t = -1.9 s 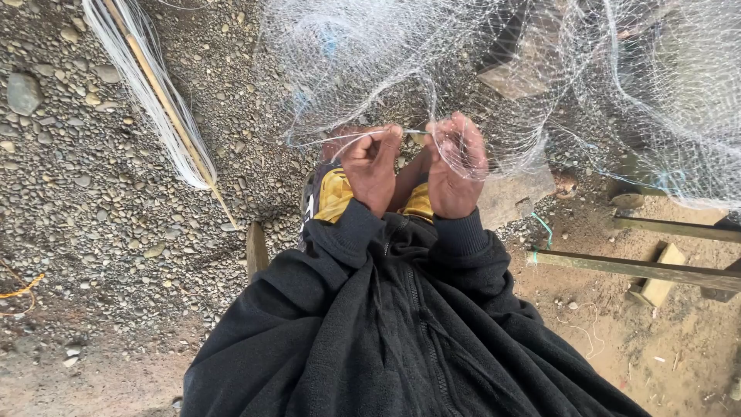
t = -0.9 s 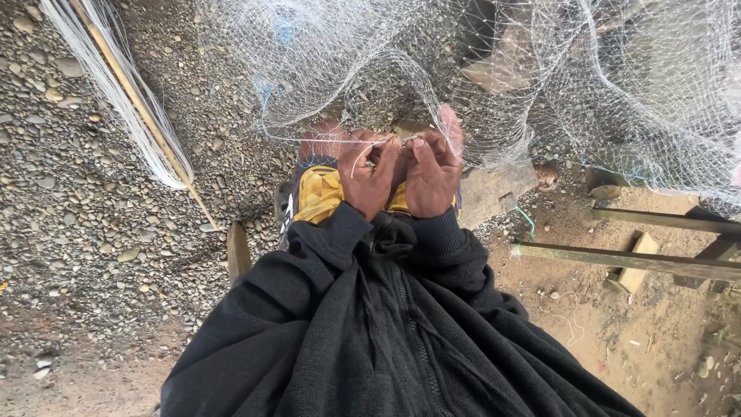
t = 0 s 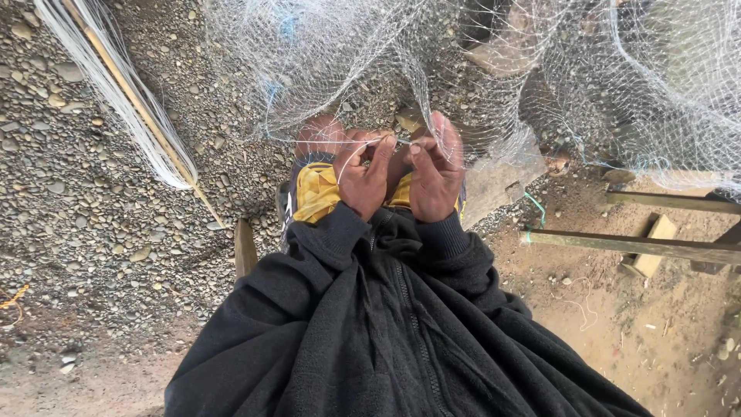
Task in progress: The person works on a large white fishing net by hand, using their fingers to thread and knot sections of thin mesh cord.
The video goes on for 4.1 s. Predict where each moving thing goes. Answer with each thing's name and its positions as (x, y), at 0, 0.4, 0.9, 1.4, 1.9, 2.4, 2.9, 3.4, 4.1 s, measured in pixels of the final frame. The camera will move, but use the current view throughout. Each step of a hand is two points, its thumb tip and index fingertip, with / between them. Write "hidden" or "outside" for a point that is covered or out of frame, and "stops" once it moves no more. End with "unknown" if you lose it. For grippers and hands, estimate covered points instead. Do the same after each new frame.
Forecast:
white fishing net: (423, 64) (423, 69) (420, 70) (418, 71) (398, 69) (396, 67) (396, 70) (400, 78) (395, 72)
thin white cord: (347, 141) (349, 143) (344, 146) (346, 152) (327, 138) (327, 139) (331, 137) (334, 145) (333, 124)
left hand: (391, 134)/(390, 139) (386, 135)/(382, 144) (387, 136)/(383, 144) (388, 142)/(387, 148) (362, 130)/(360, 136) (365, 132)/(363, 131) (367, 132)/(368, 139) (361, 138)/(364, 139) (316, 121)/(323, 123)
right hand: (416, 148)/(444, 117) (422, 154)/(449, 122) (412, 150)/(424, 137) (410, 149)/(421, 133) (404, 152)/(422, 137) (399, 145)/(399, 138) (406, 146)/(402, 145) (405, 164)/(403, 161) (388, 155)/(384, 152)

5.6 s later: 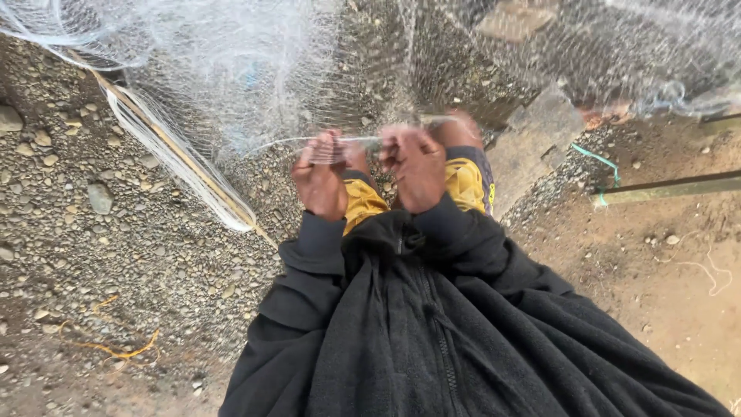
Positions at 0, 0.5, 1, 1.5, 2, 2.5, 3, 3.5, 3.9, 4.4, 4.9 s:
white fishing net: (336, 64) (340, 76) (357, 63) (351, 57) (329, 62) (300, 52) (328, 55) (333, 56) (327, 51) (310, 52) (320, 51)
thin white cord: (330, 139) (324, 159) (337, 151) (325, 153) (310, 163) (285, 155) (317, 154) (331, 141) (303, 152) (296, 158) (320, 153)
left hand: (323, 132)/(332, 133) (288, 164)/(295, 171) (245, 192)/(255, 183) (290, 151)/(303, 148) (249, 166)/(258, 159) (196, 172)/(196, 157) (336, 145)/(351, 137) (290, 142)/(304, 140) (221, 160)/(229, 159) (214, 164)/(224, 166) (353, 207)/(362, 197)
right hand: (400, 134)/(391, 133) (421, 117)/(405, 124) (372, 137)/(360, 136) (360, 155)/(353, 147) (385, 149)/(377, 145) (352, 137)/(346, 134) (359, 145)/(356, 140) (376, 149)/(376, 138) (378, 165)/(383, 146) (370, 153)/(368, 130) (380, 140)/(372, 132)

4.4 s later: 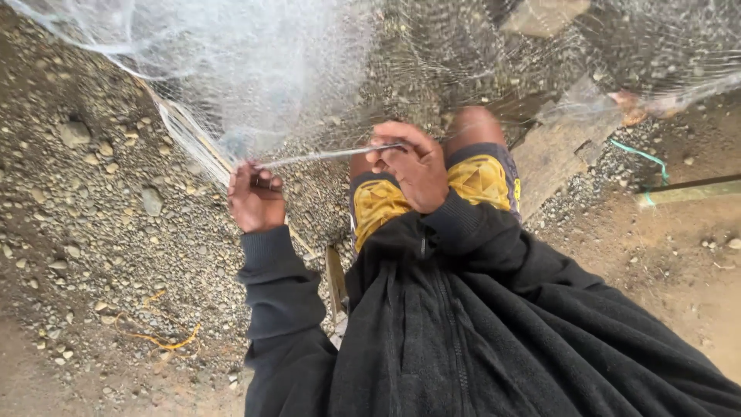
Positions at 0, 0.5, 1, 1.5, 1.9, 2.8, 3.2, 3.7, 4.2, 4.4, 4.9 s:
white fishing net: (324, 58) (334, 57) (353, 59) (334, 80) (327, 74) (351, 77) (340, 82) (318, 76) (330, 84) (324, 85) (334, 77)
thin white cord: (313, 158) (335, 152) (350, 157) (335, 163) (327, 162) (350, 156) (316, 165) (330, 159) stops
left hand: (240, 165)/(249, 167) (368, 204)/(378, 196) (353, 150)/(366, 151) (287, 166)/(302, 161) (328, 197)/(337, 184) (335, 156)/(346, 156) (259, 182)/(265, 169) (366, 217)/(385, 217) (333, 159)/(345, 166) (311, 160)/(324, 164) (285, 168)/(293, 162)
right hand: (380, 150)/(378, 128) (393, 139)/(385, 132) (458, 132)/(445, 134) (375, 169)/(374, 156) (368, 147)/(365, 143) (387, 154)/(383, 144) (366, 167)/(365, 157) (368, 149)/(369, 145) (390, 152)/(388, 153) (396, 153)/(393, 152) (379, 157)/(379, 148)

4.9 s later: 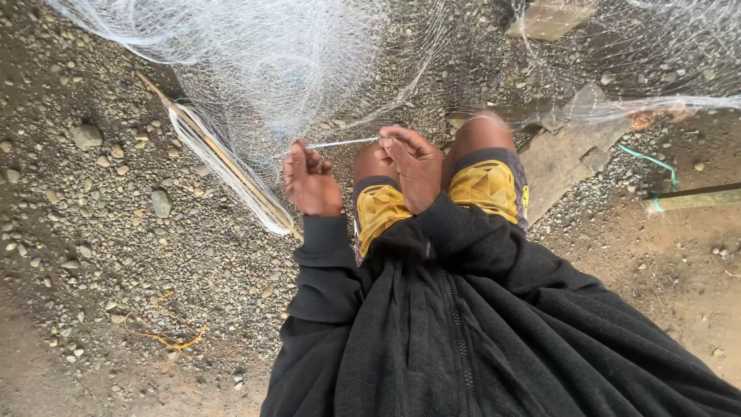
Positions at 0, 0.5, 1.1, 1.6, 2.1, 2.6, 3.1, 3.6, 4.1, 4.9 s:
white fishing net: (342, 58) (350, 51) (358, 60) (349, 68) (349, 52) (350, 45) (351, 40) (358, 29) (346, 6) (342, 20)
thin white cord: (336, 144) (349, 136) (348, 145) (342, 153) (359, 142) (342, 141) (311, 145) (361, 136) (349, 144) (355, 145)
left hand: (292, 151)/(299, 145) (372, 194)/(379, 185) (329, 144)/(340, 143) (323, 150)/(333, 156) (333, 137)/(343, 154) (289, 142)/(303, 147) (238, 154)/(253, 149) (361, 148)/(366, 121) (334, 147)/(339, 142) (355, 145)/(353, 151)
right hand: (385, 138)/(385, 129) (396, 125)/(393, 119) (419, 128)/(414, 126) (381, 145)/(379, 138) (452, 129)/(447, 139) (426, 129)/(420, 130) (367, 140)/(370, 132) (385, 139)/(392, 134) (398, 139)/(399, 134) (389, 130)/(398, 121)

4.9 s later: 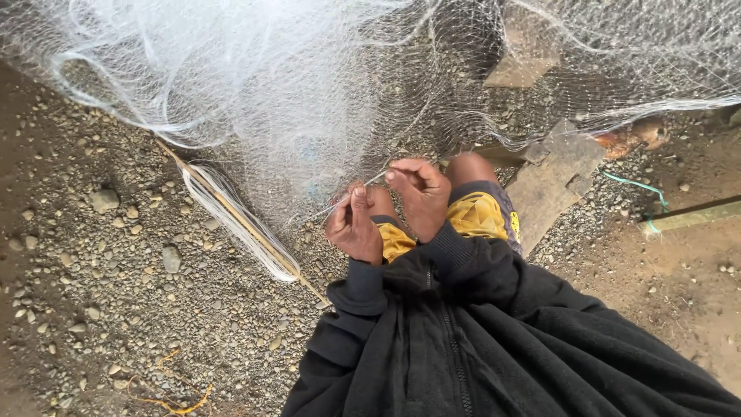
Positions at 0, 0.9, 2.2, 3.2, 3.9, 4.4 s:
white fishing net: (342, 87) (328, 99) (356, 101) (342, 101) (345, 96) (346, 91)
thin white cord: (359, 188) (309, 195) (355, 186) (362, 189) (342, 181) (362, 178)
left hand: (359, 188)/(358, 194) (204, 217)/(213, 217) (355, 184)/(361, 186) (369, 182)/(373, 198) (298, 187)/(304, 194) (331, 201)/(343, 197)

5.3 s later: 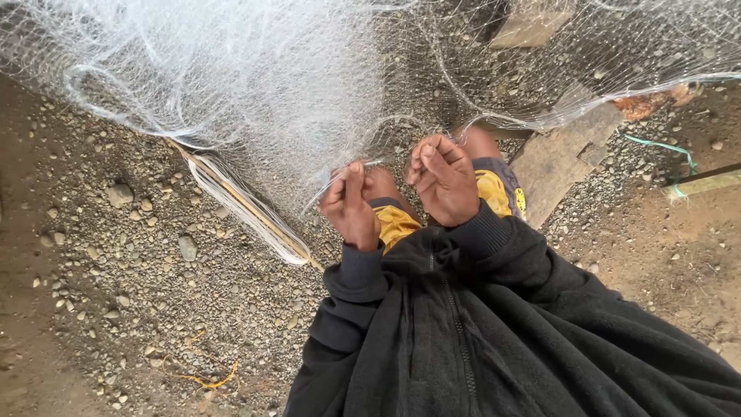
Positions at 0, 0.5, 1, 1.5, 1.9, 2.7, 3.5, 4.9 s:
white fishing net: (342, 81) (339, 79) (326, 77) (336, 73) (339, 78) (317, 87) (288, 91) (363, 51)
thin white cord: (345, 171) (368, 167) (355, 166) (372, 160) (347, 171) (326, 173) (315, 190) (354, 177)
left hand: (354, 168)/(366, 177) (384, 167)/(386, 184) (377, 158)/(384, 174) (365, 159)/(373, 164) (319, 178)/(328, 180) (282, 187)/(286, 188) (264, 220)/(264, 207) (343, 174)/(360, 190)
right hand: (422, 147)/(424, 154) (418, 152)/(417, 146) (434, 144)/(433, 136) (427, 151)/(427, 135) (403, 154)/(400, 148) (385, 150)/(379, 147) (371, 171)/(370, 164) (432, 161)/(424, 159)

